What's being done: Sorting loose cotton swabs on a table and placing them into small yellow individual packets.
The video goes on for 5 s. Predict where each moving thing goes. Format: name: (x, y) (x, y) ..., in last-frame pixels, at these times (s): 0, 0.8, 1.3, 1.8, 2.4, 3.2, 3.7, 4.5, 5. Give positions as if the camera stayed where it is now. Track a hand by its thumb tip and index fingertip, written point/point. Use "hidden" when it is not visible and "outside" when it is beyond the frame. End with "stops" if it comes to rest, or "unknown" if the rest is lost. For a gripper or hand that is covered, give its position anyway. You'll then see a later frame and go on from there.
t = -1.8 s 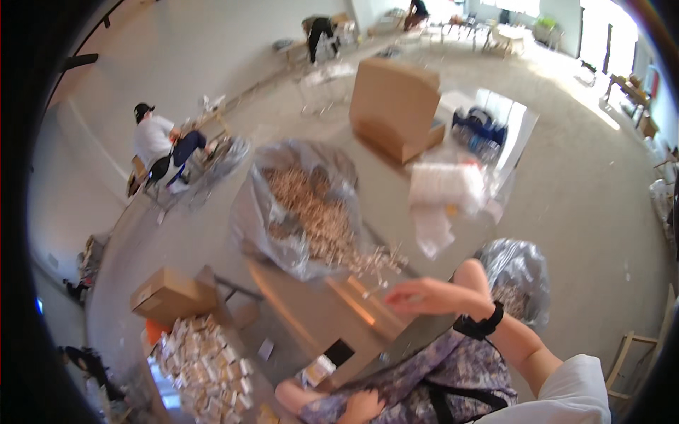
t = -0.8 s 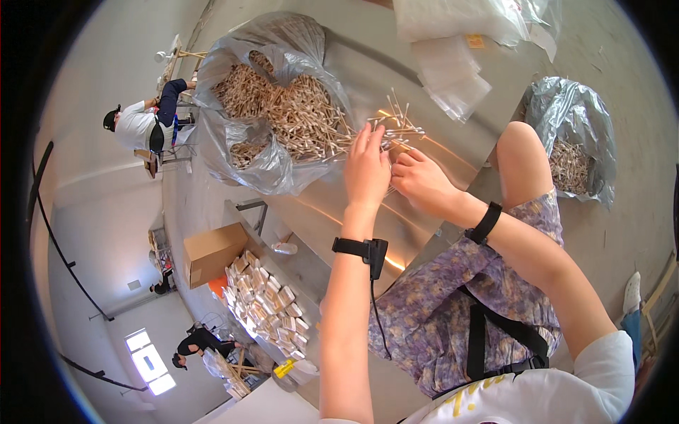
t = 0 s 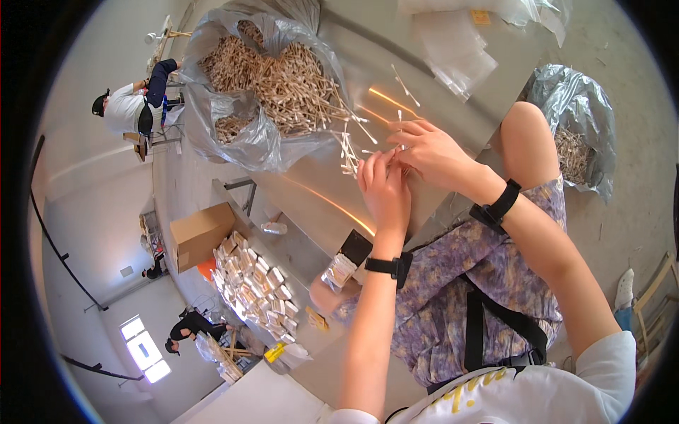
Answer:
bunch of wooden cotton swabs: (366, 159) (359, 181) (360, 191) (378, 198) (375, 198) (381, 183) (376, 200) (373, 193) (375, 201)
left hand: (401, 168)/(400, 151) (372, 194)/(358, 174) (348, 201)/(340, 185) (369, 207)/(363, 191) (362, 193)/(362, 188) (375, 200)/(370, 196) (376, 209)/(371, 204) (352, 217)/(349, 216) (363, 207)/(360, 207)
right hand: (409, 162)/(403, 158) (394, 171)/(383, 165) (403, 179)/(398, 178) (392, 185)/(361, 181) (384, 192)/(374, 185) (400, 160)/(397, 159) (390, 186)/(375, 179) (404, 171)/(393, 169) (393, 196)/(389, 191)

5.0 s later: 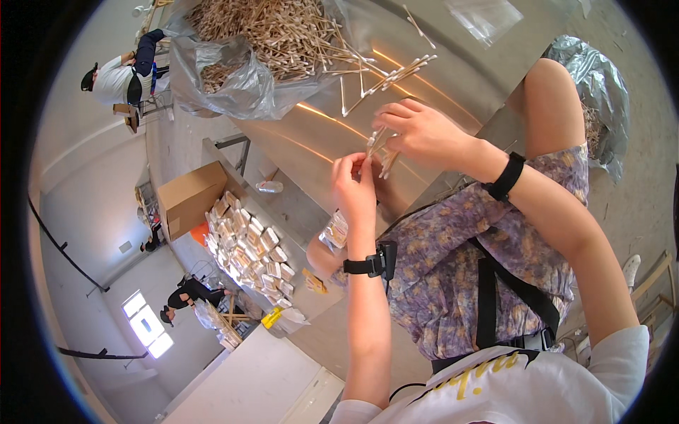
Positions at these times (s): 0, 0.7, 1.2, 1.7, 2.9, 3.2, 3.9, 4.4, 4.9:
bunch of wooden cotton swabs: (382, 151) (378, 158) (386, 140) (382, 137) (391, 142) (377, 133) (368, 128) (377, 145) (378, 141)
left hand: (366, 159)/(363, 158) (366, 148)/(368, 142) (415, 140)/(359, 127) (432, 144)/(369, 127) (438, 154)/(373, 137) (407, 147)/(354, 126) (419, 142)/(354, 127) (391, 182)/(367, 177) (386, 163)/(376, 163)
right hand: (401, 146)/(397, 141) (391, 150)/(378, 141) (403, 101)/(388, 84) (399, 106)/(385, 92) (400, 114)/(388, 102) stops

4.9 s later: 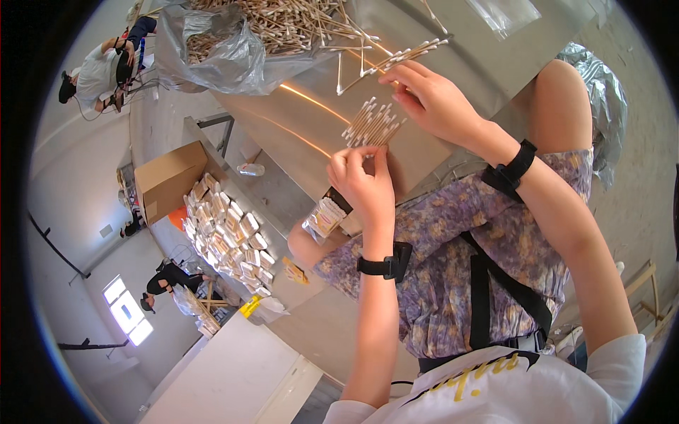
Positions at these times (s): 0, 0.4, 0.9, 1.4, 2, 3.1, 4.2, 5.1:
bunch of wooden cotton swabs: (372, 126) (371, 130) (382, 136) (392, 133) stops
left hand: (379, 150)/(369, 149) (324, 155)/(314, 141) (326, 155)/(323, 129) (429, 140)/(364, 120) unknown
right hand: (397, 97)/(387, 84) (371, 89)/(359, 81) (382, 92)/(363, 88) (406, 94)/(393, 92) (423, 127)/(422, 131) (417, 119)/(414, 123) (412, 113)/(403, 118) (410, 110)/(396, 111)

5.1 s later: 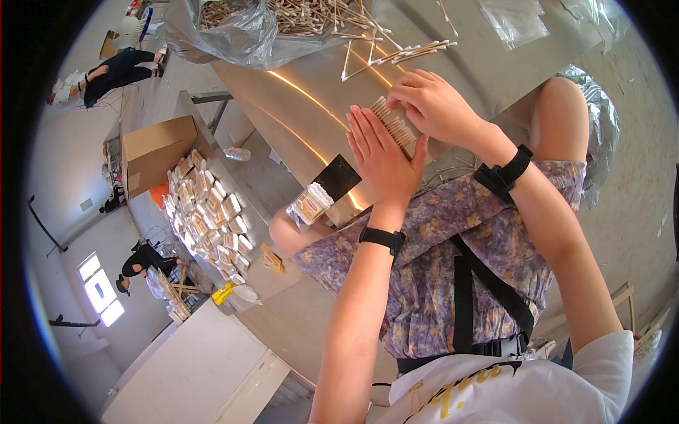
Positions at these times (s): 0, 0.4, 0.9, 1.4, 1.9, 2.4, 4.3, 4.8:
bunch of wooden cotton swabs: (392, 126) (392, 127) (388, 137) (363, 155) (346, 168) (347, 168) hidden hidden
small yellow swab packet: (310, 205) (310, 205) (310, 205) (310, 205) (316, 202) (318, 199) (336, 191) (332, 197)
right hand: (411, 106)/(397, 104) (398, 109)/(395, 110) (401, 82)/(393, 69) (357, 130)/(334, 105) (337, 150)/(320, 127) (338, 142)/(320, 119) (316, 151)/(308, 139) (303, 184)/(299, 164)

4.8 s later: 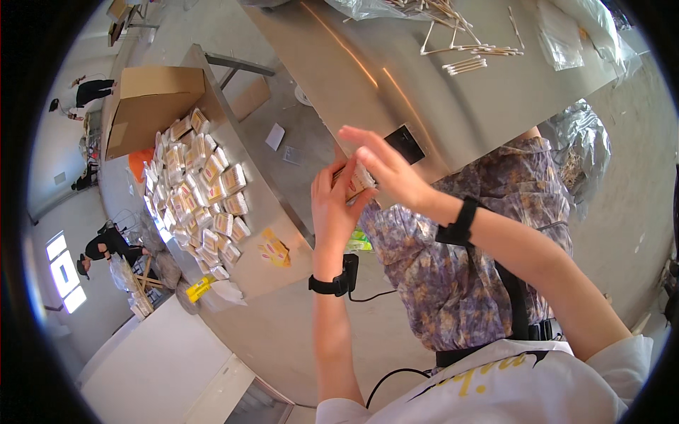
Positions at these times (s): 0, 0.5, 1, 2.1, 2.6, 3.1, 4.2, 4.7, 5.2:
small yellow swab packet: (359, 181) (357, 173) (311, 211) hidden hidden hidden hidden hidden hidden
small clear plastic wrapper: hidden hidden hidden (451, 132) (439, 126) (437, 124) (471, 136) (468, 137) (442, 143)
left hand: (367, 188)/(355, 162) (365, 168)/(351, 160) (320, 207)/(307, 203) (443, 137)/(441, 125) (434, 132)/(436, 125) (429, 128)/(427, 113) (442, 166)/(428, 149) (459, 159)/(442, 146) (431, 150)/(432, 130)
right hand: (361, 149)/(346, 131) (454, 136)/(432, 120) (454, 151)/(436, 130) (456, 128)/(436, 116) (447, 123)/(434, 118) (447, 121)/(431, 119) (459, 153)/(453, 112) (472, 140)/(462, 111) (454, 151)/(436, 121)

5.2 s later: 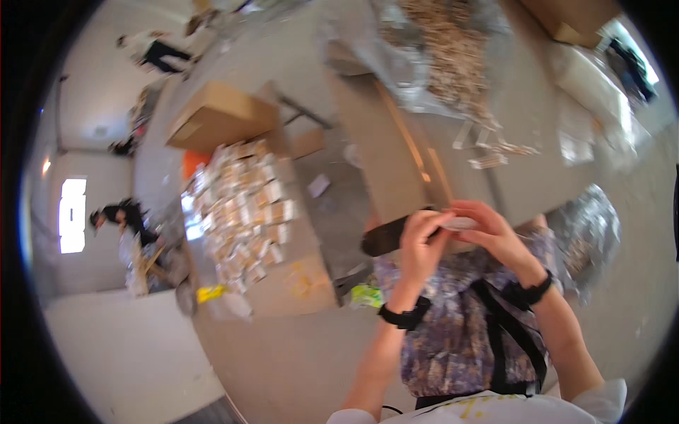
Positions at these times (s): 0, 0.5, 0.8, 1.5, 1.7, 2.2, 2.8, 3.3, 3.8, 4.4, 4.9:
small clear plastic wrapper: (456, 224) (451, 219) (456, 214) (454, 213) (456, 214) (461, 252) (469, 325) (510, 351) (481, 343) (482, 341) (485, 349)
left hand: (447, 229)/(450, 213) (448, 224)/(449, 214) (448, 217)/(448, 210) (444, 218)/(441, 216) (444, 219)/(441, 213) (454, 258)/(453, 255) (458, 327)/(458, 323) (492, 361)/(502, 357) (468, 345)/(472, 342) (472, 338)/(474, 337) (476, 345)/(476, 350)
right hand: (464, 231)/(455, 206) (462, 220)/(457, 214) (464, 215)/(465, 210) (465, 214)/(468, 211) (466, 212)/(466, 209) (467, 254)/(465, 248) (484, 319)/(477, 307) (502, 350)/(494, 323) (488, 348)/(482, 331) (488, 340)/(491, 337) (493, 345)/(498, 348)

